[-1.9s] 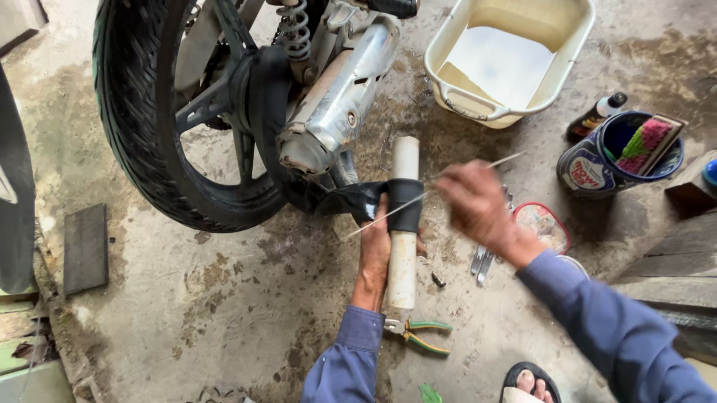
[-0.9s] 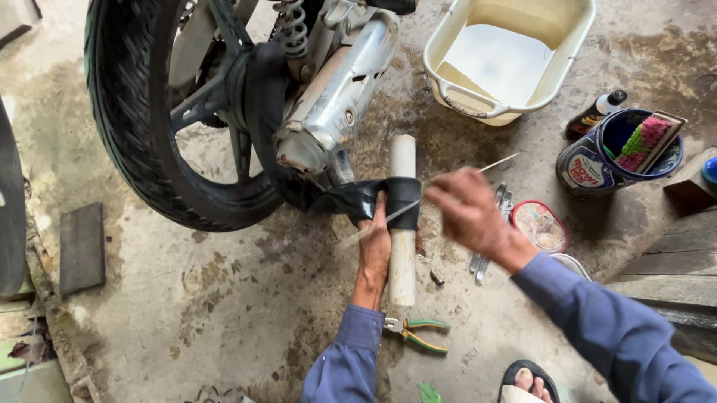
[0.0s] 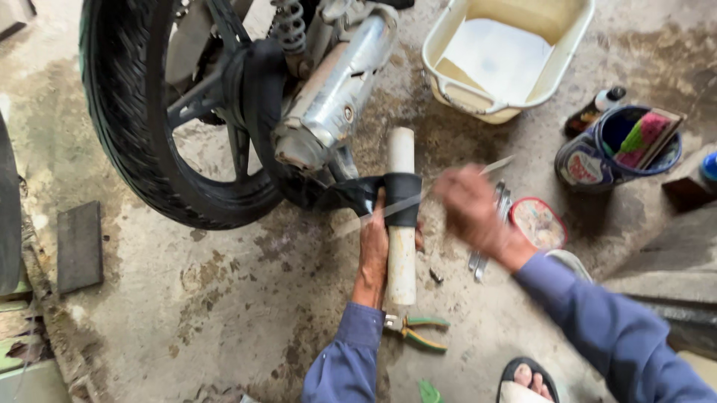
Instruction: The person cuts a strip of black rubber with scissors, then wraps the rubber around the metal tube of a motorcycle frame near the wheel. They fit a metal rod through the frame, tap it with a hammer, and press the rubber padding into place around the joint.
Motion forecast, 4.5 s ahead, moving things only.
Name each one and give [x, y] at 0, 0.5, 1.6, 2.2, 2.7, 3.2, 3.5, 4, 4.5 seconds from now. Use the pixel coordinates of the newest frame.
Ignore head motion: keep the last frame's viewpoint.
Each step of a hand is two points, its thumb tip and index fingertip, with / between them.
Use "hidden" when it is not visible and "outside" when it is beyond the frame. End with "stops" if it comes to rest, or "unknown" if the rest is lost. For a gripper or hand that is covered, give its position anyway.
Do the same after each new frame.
thin metal hacksaw blade: [426, 195] [436, 183] [433, 182] [419, 203] [429, 193] [436, 189] [425, 197] [440, 183] [442, 183]
left hand: [376, 191]/[415, 209] [378, 192]/[414, 211] [379, 192]/[412, 212] [378, 192]/[413, 215] [375, 195]/[407, 207] [374, 191]/[407, 203] [376, 193]/[416, 218] [380, 197]/[414, 213] [389, 200]/[420, 214]

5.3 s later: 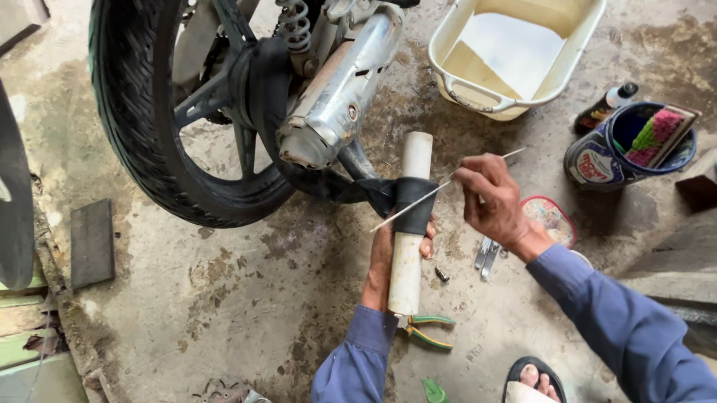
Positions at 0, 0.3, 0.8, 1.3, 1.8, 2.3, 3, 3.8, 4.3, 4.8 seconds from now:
thin metal hacksaw blade: [448, 182] [437, 195] [445, 187] [452, 180] [451, 187] [449, 189] [427, 211] [443, 189] [433, 197] [428, 205]
left hand: [403, 209]/[429, 218] [402, 209]/[429, 218] [403, 207]/[430, 220] [401, 206]/[428, 217] [393, 201]/[424, 212] [391, 197]/[427, 215] [389, 194]/[424, 211] [391, 195]/[422, 211] [390, 193]/[415, 211] [385, 192]/[409, 208]
right hand: [460, 186]/[448, 181] [452, 190]/[443, 189] [458, 189]/[447, 182] [462, 185]/[450, 180] [463, 193]/[449, 185] [462, 194]/[451, 186] [456, 205]/[444, 198] [457, 198]/[444, 182] [457, 206]/[437, 190] [459, 206]/[437, 193]

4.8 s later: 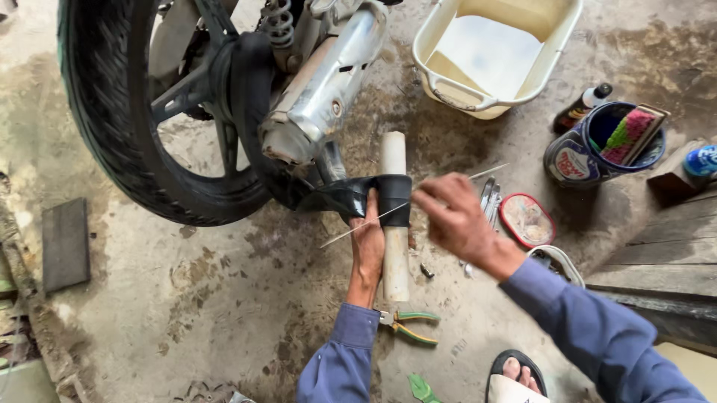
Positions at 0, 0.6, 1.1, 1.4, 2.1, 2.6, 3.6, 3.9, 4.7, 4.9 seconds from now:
thin metal hacksaw blade: [412, 201] [422, 193] [425, 189] [410, 205] [428, 190] [431, 181] [433, 182] [427, 193] [407, 215] [422, 198]
left hand: [370, 189]/[395, 205] [366, 189]/[398, 201] [364, 189]/[400, 205] [366, 189]/[401, 203] [366, 193]/[402, 206] [373, 193]/[407, 208] [387, 202]/[395, 204] [372, 195]/[378, 193] [366, 189]/[401, 203] [365, 190]/[402, 206]
right hand: [443, 203]/[421, 190] [443, 197]/[429, 188] [448, 191]/[435, 183] [441, 203]/[428, 197] [446, 192]/[434, 185] [448, 186]/[435, 178] [449, 194]/[431, 181] [447, 198]/[427, 187] [435, 207]/[421, 202] [443, 197]/[429, 191]

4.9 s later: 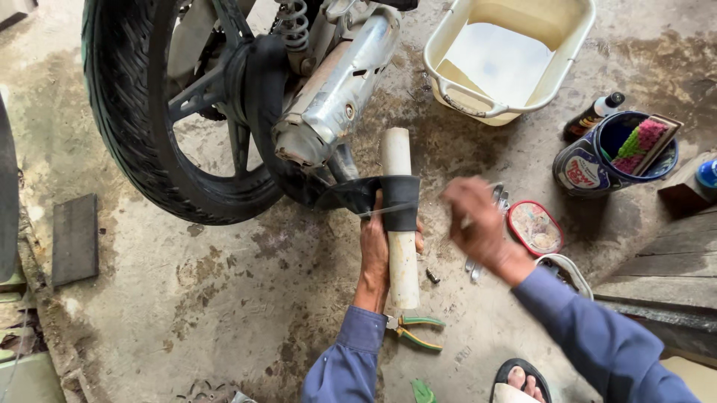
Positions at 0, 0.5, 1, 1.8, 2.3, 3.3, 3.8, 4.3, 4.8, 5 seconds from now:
thin metal hacksaw blade: [430, 203] [444, 190] [440, 187] [437, 182] [434, 185] [433, 190] [437, 184] [436, 187] [435, 191] [417, 210]
left hand: [373, 193]/[410, 210] [381, 198]/[418, 213] [389, 202]/[419, 215] [382, 194]/[417, 218] [387, 196]/[404, 207] [384, 195]/[383, 185] [380, 194]/[409, 209] [378, 198]/[413, 212] stops
right hand: [452, 203]/[437, 196] [459, 194]/[447, 186] [456, 193]/[443, 185] [464, 194]/[448, 176] [459, 193]/[441, 181] [455, 200]/[437, 186] [455, 193]/[440, 178] [456, 195]/[442, 184] [454, 196]/[440, 184] [447, 207]/[433, 196]

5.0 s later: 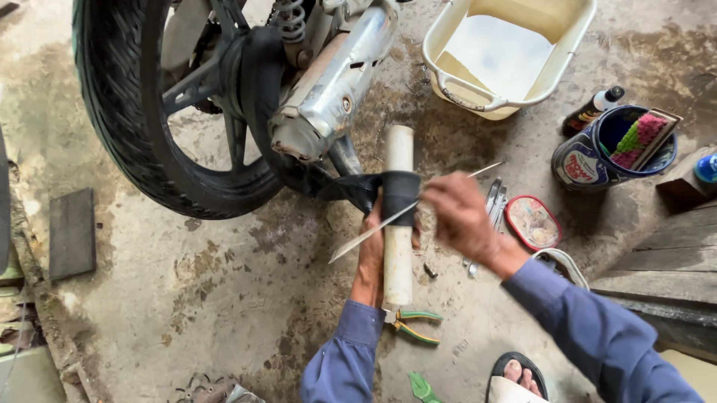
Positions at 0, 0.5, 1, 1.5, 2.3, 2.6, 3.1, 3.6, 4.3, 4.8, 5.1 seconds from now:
thin metal hacksaw blade: [414, 205] [409, 212] [428, 190] [441, 178] [428, 182] [428, 186] [436, 180] [437, 183] [433, 184] [414, 209] [426, 195]
right hand: [445, 201]/[431, 191] [443, 202]/[430, 194] [447, 192]/[437, 181] [453, 187]/[440, 175] [450, 190]/[434, 179] [451, 200]/[437, 186] [451, 186]/[440, 177] [457, 187]/[445, 179] [459, 186]/[455, 182] [440, 206]/[428, 198] [445, 203]/[431, 192]

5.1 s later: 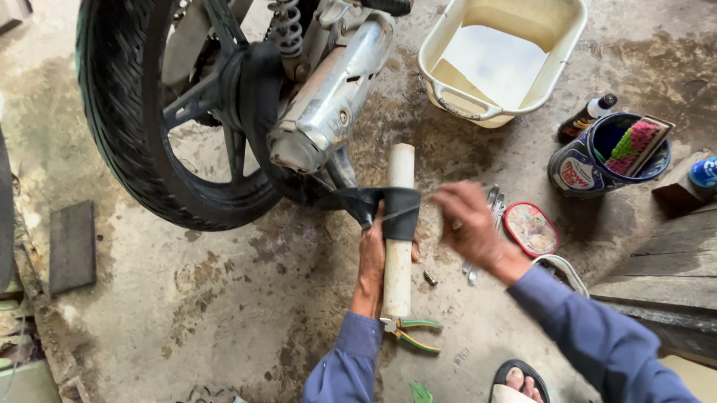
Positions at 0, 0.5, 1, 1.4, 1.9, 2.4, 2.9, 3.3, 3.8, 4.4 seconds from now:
thin metal hacksaw blade: [425, 204] [414, 213] [409, 217] [427, 200] [433, 195] [432, 199] [421, 214] [434, 198] [434, 194] [413, 221]
right hand: [443, 211]/[429, 200] [445, 210]/[430, 200] [444, 218]/[426, 206] [445, 205]/[432, 198] [451, 201]/[439, 192] [449, 206]/[436, 195] [444, 212]/[433, 204] [458, 199]/[437, 190] [451, 193]/[436, 190] [446, 221]/[430, 206]

